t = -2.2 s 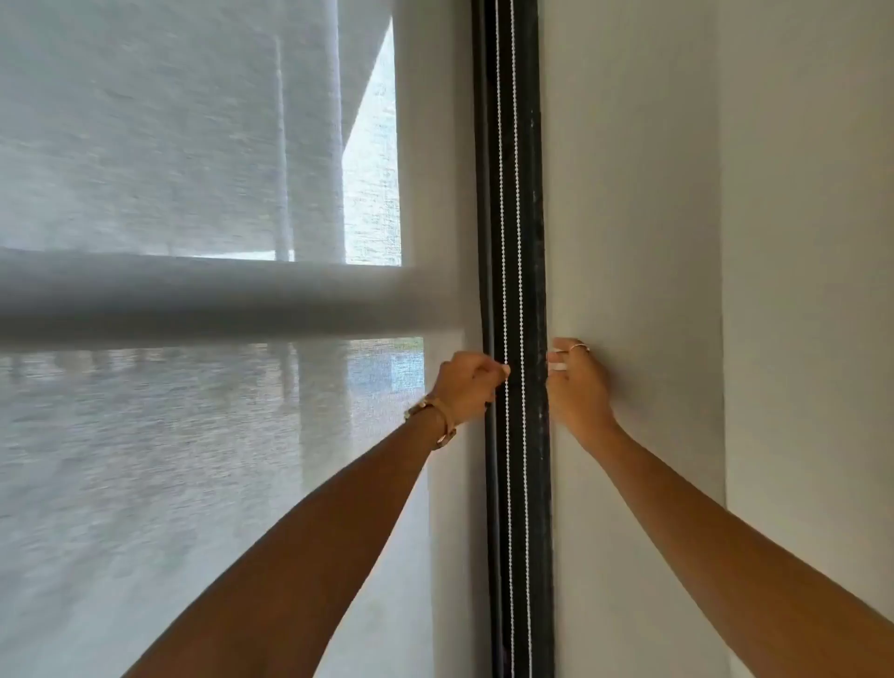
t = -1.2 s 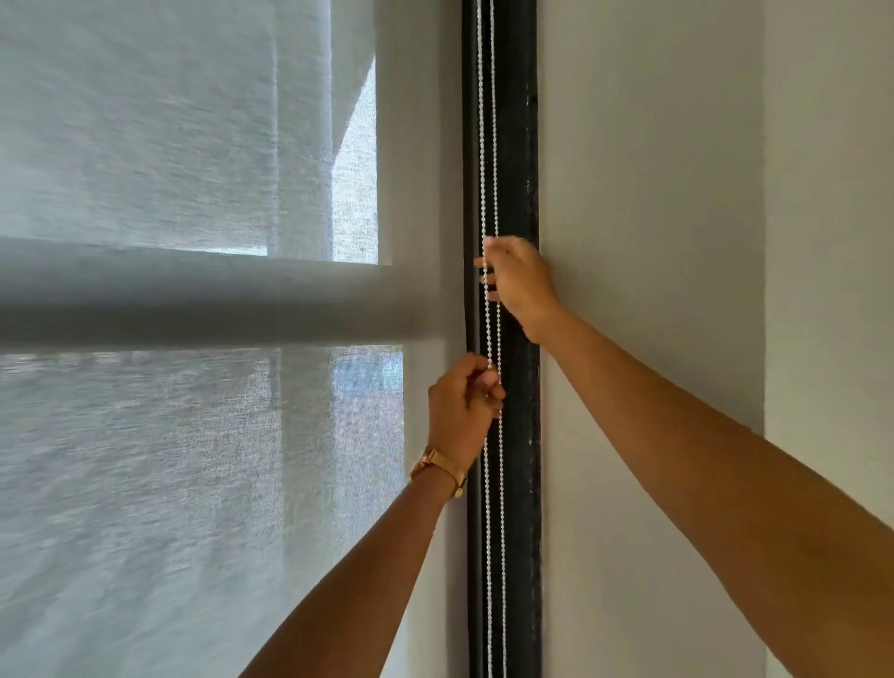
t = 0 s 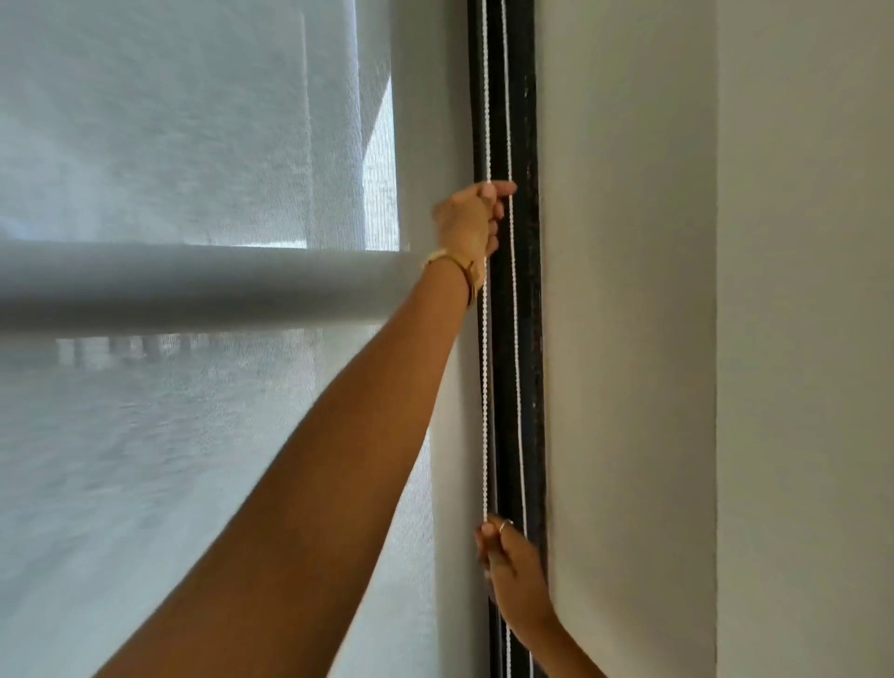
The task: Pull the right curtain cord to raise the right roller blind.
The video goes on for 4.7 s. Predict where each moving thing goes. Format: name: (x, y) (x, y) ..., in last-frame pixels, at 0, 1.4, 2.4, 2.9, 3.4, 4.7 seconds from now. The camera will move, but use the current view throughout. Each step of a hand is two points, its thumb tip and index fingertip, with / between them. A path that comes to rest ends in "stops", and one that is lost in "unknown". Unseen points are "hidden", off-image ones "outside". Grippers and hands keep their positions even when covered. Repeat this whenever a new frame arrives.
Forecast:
white beaded blind cord: (486, 350) (501, 351) (504, 367) (504, 347) (488, 352) (498, 348)
grey mesh roller blind: (230, 315) (78, 337) (130, 295) (187, 236) (157, 198) (154, 113)
left hand: (484, 199)/(512, 193) (464, 345)/(494, 344) (504, 440)/(529, 459) (488, 210)/(512, 218) (485, 379)/(509, 381) (491, 253)/(521, 264)
right hand: (476, 533)/(472, 559) (501, 388)/(489, 411) (503, 227)/(474, 234) (503, 419)/(491, 438) (515, 279)/(485, 282) (500, 379)/(476, 388)

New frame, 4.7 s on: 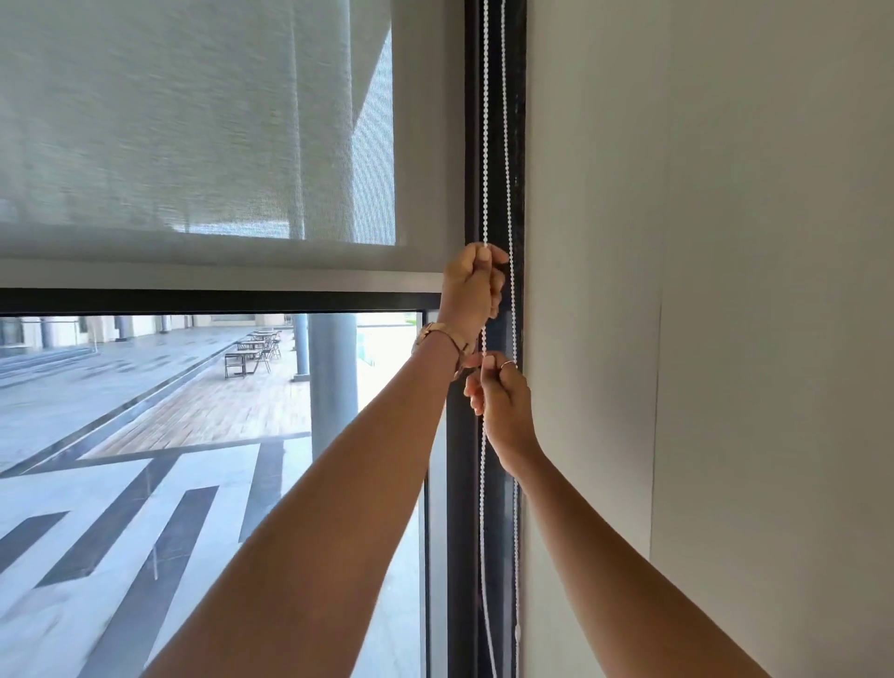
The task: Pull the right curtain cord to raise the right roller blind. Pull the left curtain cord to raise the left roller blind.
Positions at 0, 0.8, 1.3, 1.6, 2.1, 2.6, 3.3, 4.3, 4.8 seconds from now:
white beaded blind cord: (485, 335) (505, 357) hidden hidden hidden hidden hidden hidden hidden
grey mesh roller blind: (230, 147) (144, 160) (144, 160) (144, 160) (144, 160) hidden hidden hidden hidden
left hand: (482, 255)/(506, 265) (330, 467)/(334, 464) outside unknown
right hand: (486, 362)/(465, 369) (396, 465)/(400, 429) outside unknown

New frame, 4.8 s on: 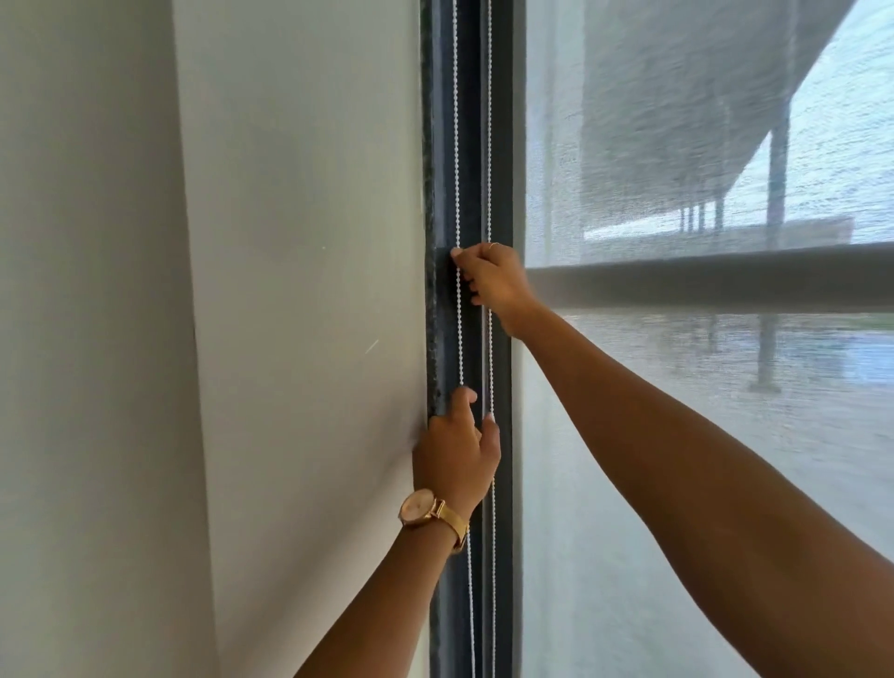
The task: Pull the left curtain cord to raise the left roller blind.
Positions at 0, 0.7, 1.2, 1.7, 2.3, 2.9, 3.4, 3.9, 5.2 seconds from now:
white beaded blind cord: (461, 328) (491, 271) (469, 305) (501, 352) (491, 308) (492, 323) (523, 321) (489, 332) (512, 334)
grey mesh roller blind: (712, 335) (712, 335) (737, 330) (741, 338) (741, 326) (732, 331) (728, 331) (728, 323) (727, 336)
left hand: (491, 406)/(476, 386) (490, 78)/(504, 91) (470, 271)/(496, 283) (499, 440)/(521, 468) (485, 156)/(495, 155) (489, 366)/(514, 369) (453, 350)/(485, 344) (487, 212)/(508, 204) (490, 413)/(507, 406)
right hand: (453, 249)/(455, 266) (500, 322)/(486, 323) (516, 292)/(485, 307) (501, 209)/(472, 216) (490, 343)/(475, 372) (484, 176)/(473, 177) (526, 301)/(502, 311) (488, 381)/(471, 402) (515, 296)/(502, 301)

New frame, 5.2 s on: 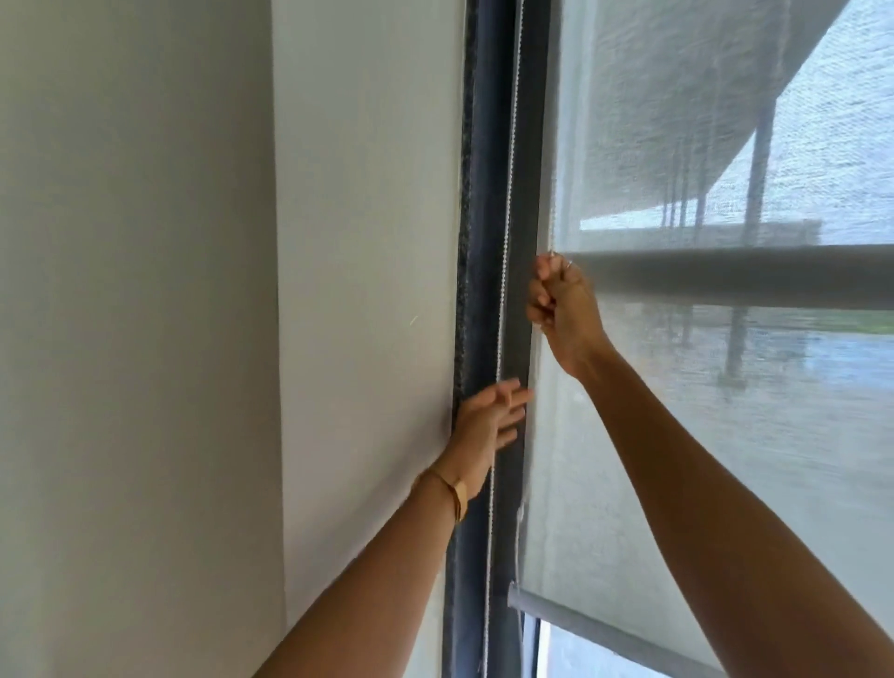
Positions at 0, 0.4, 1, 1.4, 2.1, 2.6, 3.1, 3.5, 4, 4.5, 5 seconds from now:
white beaded blind cord: (543, 315) (531, 319) (523, 291) (540, 301) (537, 297) (497, 313) (504, 300) (507, 246) (539, 295) (536, 284) (499, 292)
grey mesh roller blind: (719, 328) (745, 300) (733, 259) (737, 233) (739, 192) (737, 167) (741, 159) (730, 148) (733, 125) (757, 96) (755, 91)
left hand: (516, 390)/(530, 385) (526, 124)/(556, 147) (526, 264)/(543, 279) (533, 350)/(554, 363) (526, 130)/(530, 143) (506, 203)/(531, 203) (501, 221)/(525, 225) (498, 260)/(521, 263) (493, 305)/(518, 306) (528, 124)/(552, 143) (500, 184)/(530, 179)
right hand: (548, 278)/(539, 282) (522, 376)/(516, 381) (552, 251)/(513, 242) (548, 159)/(524, 153) (536, 261)/(525, 273) (496, 344)/(473, 348) (552, 197)/(504, 207) (509, 139)/(488, 133) (537, 208)/(528, 203) (525, 272)/(519, 265) (498, 328)/(479, 333)

